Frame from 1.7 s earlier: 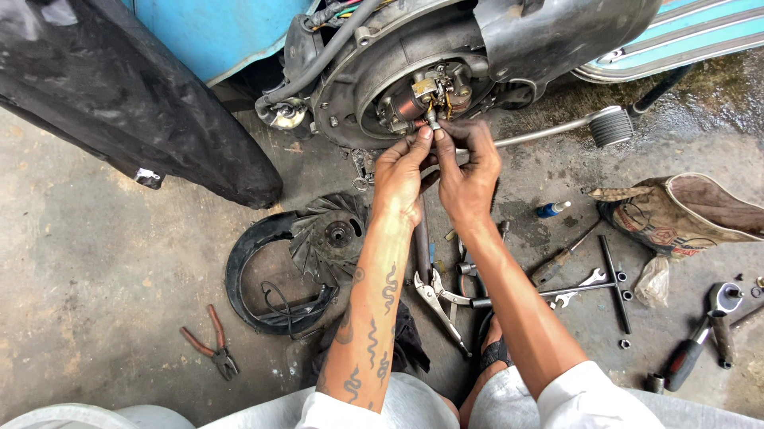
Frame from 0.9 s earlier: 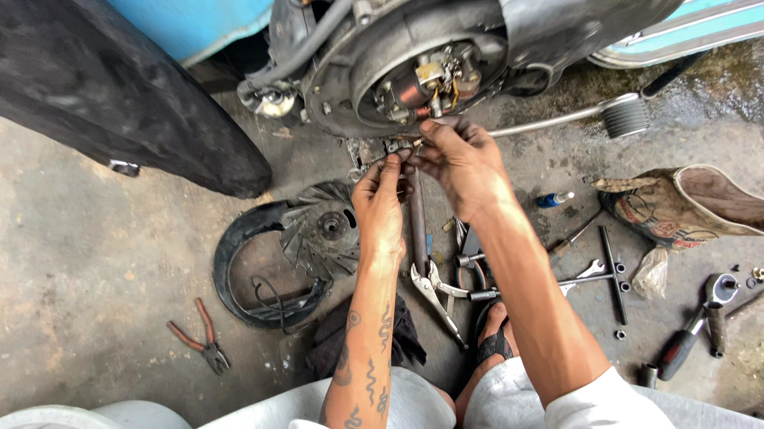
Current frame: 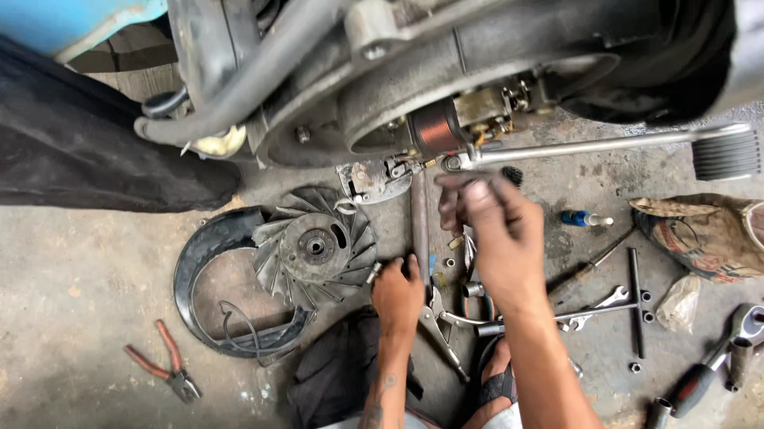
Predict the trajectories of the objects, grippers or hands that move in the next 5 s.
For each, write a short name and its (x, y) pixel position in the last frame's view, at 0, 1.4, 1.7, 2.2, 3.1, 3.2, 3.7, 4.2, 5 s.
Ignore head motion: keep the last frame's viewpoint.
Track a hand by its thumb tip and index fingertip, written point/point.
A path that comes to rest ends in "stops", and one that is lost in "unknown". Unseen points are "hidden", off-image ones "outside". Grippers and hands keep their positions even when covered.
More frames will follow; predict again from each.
dark cloth rag: (340, 369) (340, 369) (340, 369) (340, 369) (392, 375) (394, 371) (383, 368) (371, 368) (373, 347)
silver locking pliers: (442, 331) (442, 331) (442, 331) (442, 331) (442, 331) (442, 331) (442, 331) (442, 331) (432, 316)
Y-shaped socket wrench: (476, 290) (476, 290) (476, 290) (476, 290) (476, 290) (476, 290) (476, 290) (517, 275) (510, 286)
left hand: (413, 262)/(406, 268) (419, 252)/(426, 259) (446, 194)/(437, 179) (439, 213)/(435, 218) (408, 311)/(396, 308) (408, 307)/(398, 303) (402, 303)/(395, 300) (409, 330)/(384, 317) (351, 330)/(335, 326)
right hand: (477, 188)/(444, 193) (495, 249)/(490, 242) (507, 202)/(491, 196) (517, 201)/(506, 208) (458, 303)/(467, 290) (455, 318)/(460, 306) (455, 316)/(464, 304) (530, 287)/(531, 277) (443, 325)/(458, 305)

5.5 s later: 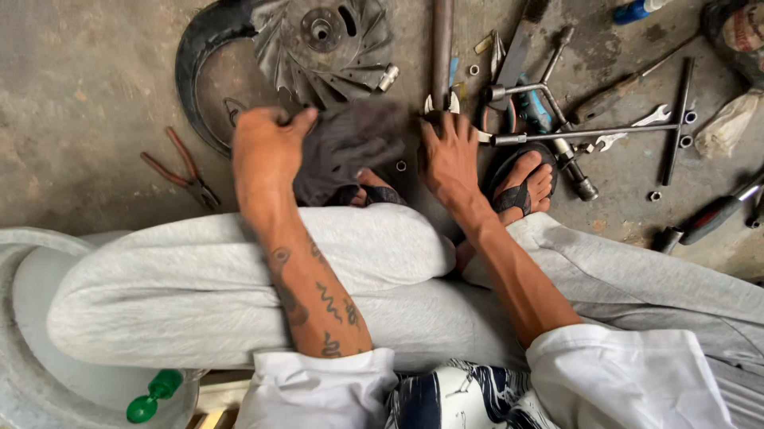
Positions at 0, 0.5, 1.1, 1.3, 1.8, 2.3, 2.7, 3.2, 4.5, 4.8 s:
small metal nut: hidden hidden hidden hidden hidden (417, 110) hidden hidden (440, 11) outside
dark cloth rag: (340, 145) (309, 173) (329, 161) (329, 161) (329, 161) (315, 164) (294, 167) stops
silver locking pliers: (443, 113) (474, 114) (538, 78) (519, 84) (634, 45) (617, 33) stops
rusty claw hammer: (442, 48) (442, 48) (454, 26) (451, 5) outside (455, 20) stops
finned metal flywheel: (322, 32) (322, 32) (322, 32) (322, 32) (322, 32) (322, 32) (323, 31) (309, 17) (281, 23) (281, 23)
T-handle socket wrench: (597, 132) (597, 132) (597, 132) (628, 127) (616, 135) stops
Y-shaped socket wrench: (543, 87) (543, 87) (543, 87) (548, 76) (584, 63) stops
left hand: (315, 119)/(295, 131) (399, 126)/(382, 123) (459, 116)/(444, 105) (452, 101)/(432, 64) (433, 99)/(405, 79) (376, 117)/(355, 125) (328, 98)/(323, 102) (301, 75)/(308, 90) (325, 6)/outside (448, 17)/outside
right hand: (425, 152)/(421, 130) (447, 125)/(494, 91) (572, 80)/(593, 36) (518, 130)/(559, 98) (617, 84)/(646, 69) (566, 82)/(604, 61) (383, 95)/(387, 98) (382, 97)/(392, 56) (451, 32)/(436, 18) (469, 17)/outside

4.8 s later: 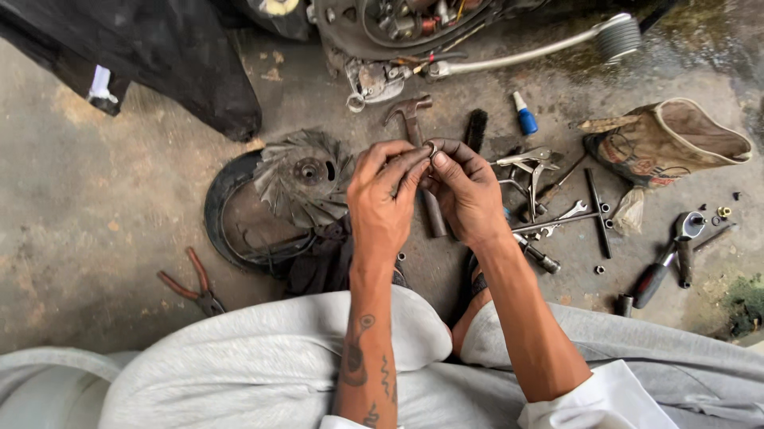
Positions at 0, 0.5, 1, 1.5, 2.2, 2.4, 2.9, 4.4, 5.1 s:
small metal nut: (431, 149) (452, 42) (442, 19) stops
left hand: (427, 163)/(430, 153) (408, 91)/(428, 66) (414, 67)/(433, 32) (421, 69)/(430, 31) (410, 76)/(418, 45) (408, 78)/(418, 49) (401, 80)/(410, 55) (396, 84)/(406, 63) (392, 86)/(401, 65)
right hand: (435, 161)/(427, 151) (451, 58)/(466, 47) (441, 39)/(452, 34) (439, 35)/(453, 30) (438, 31)/(449, 58) (448, 22)/(432, 54) (439, 34)/(457, 51) (448, 33)/(432, 53) (430, 32)/(448, 45)

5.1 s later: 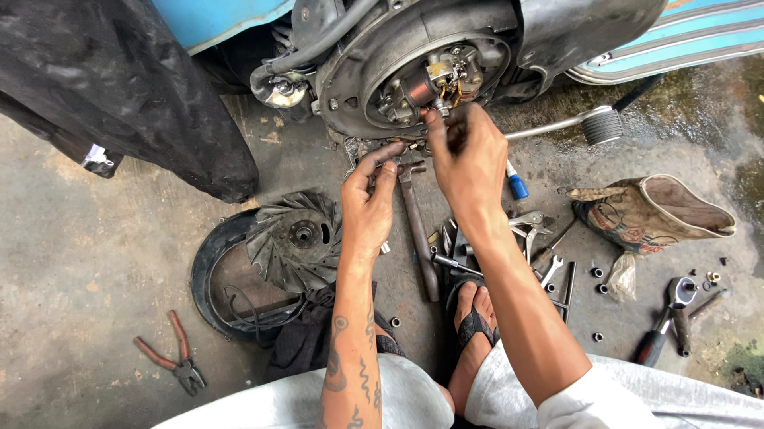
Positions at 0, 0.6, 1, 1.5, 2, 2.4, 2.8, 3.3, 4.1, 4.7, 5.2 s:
left hand: (392, 168)/(401, 148) (393, 169)/(402, 149) (389, 169)/(398, 149) (391, 172)/(400, 153) (392, 171)/(400, 152) (390, 172)/(399, 154) (390, 173)/(400, 155) (390, 172)/(402, 154) (393, 174)/(404, 157) (399, 166)/(409, 147) (433, 134)/(429, 121)
right hand: (429, 122)/(447, 132) (443, 113)/(444, 140) (429, 119)/(445, 138) (436, 115)/(445, 145) (437, 112)/(440, 145) (436, 120)/(440, 139) (429, 121)/(446, 135) (423, 122)/(441, 137) (438, 115)/(431, 142) (441, 107)/(421, 131) (445, 128)/(451, 116)

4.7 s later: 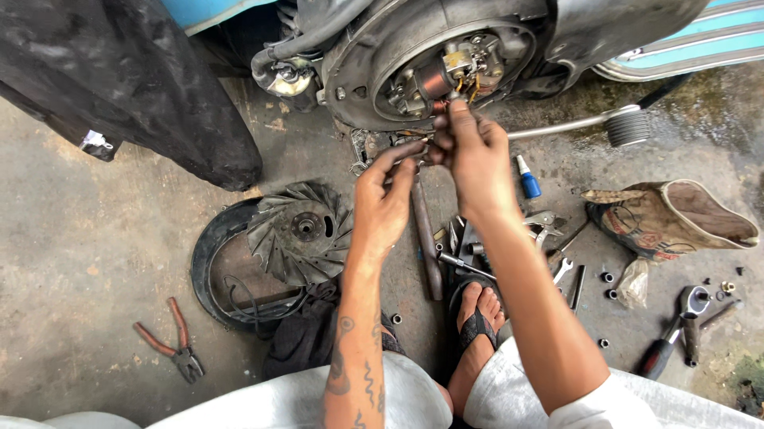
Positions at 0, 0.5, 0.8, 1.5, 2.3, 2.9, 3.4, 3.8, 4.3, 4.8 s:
small metal nut: (456, 101) (457, 117) (460, 114) (457, 113) (461, 116) (464, 114) (468, 113) (448, 108) (457, 110) (464, 101)
left hand: (410, 164)/(422, 144) (449, 132)/(445, 117) (450, 125)/(451, 112) (437, 127)/(447, 108) (434, 146)/(441, 127) (465, 106)/(451, 149) (458, 114)/(496, 113) (446, 105)/(462, 127) (447, 114)/(474, 119) (471, 103)/(478, 131)
right hand: (458, 102)/(436, 127) (462, 126)/(469, 112) (467, 118)/(471, 117) (448, 141)/(476, 135) (452, 136)/(472, 129) (469, 124)/(462, 147) (498, 194)/(486, 213) (491, 217)/(469, 223) (506, 215)/(481, 224) (490, 222)/(473, 229)

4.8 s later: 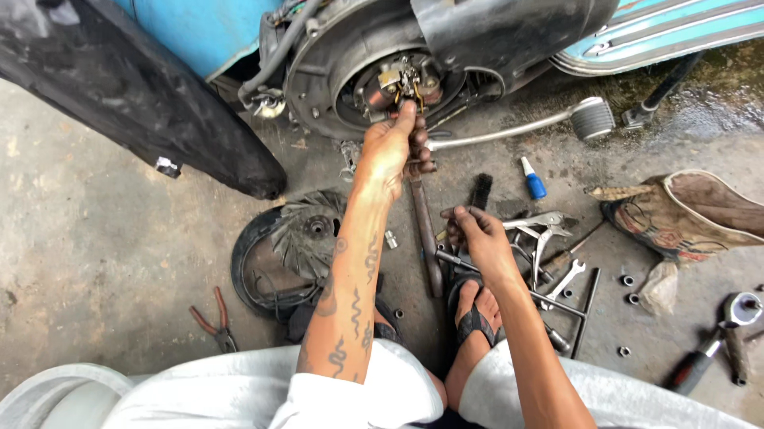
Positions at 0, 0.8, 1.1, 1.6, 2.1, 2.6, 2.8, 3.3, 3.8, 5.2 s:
left hand: (412, 108)/(424, 130) (398, 120)/(428, 119) (405, 115)/(427, 125) (394, 118)/(416, 124) (397, 119)/(434, 114) (396, 115)/(435, 114) (398, 115)/(420, 125) (404, 119)/(424, 122) stops

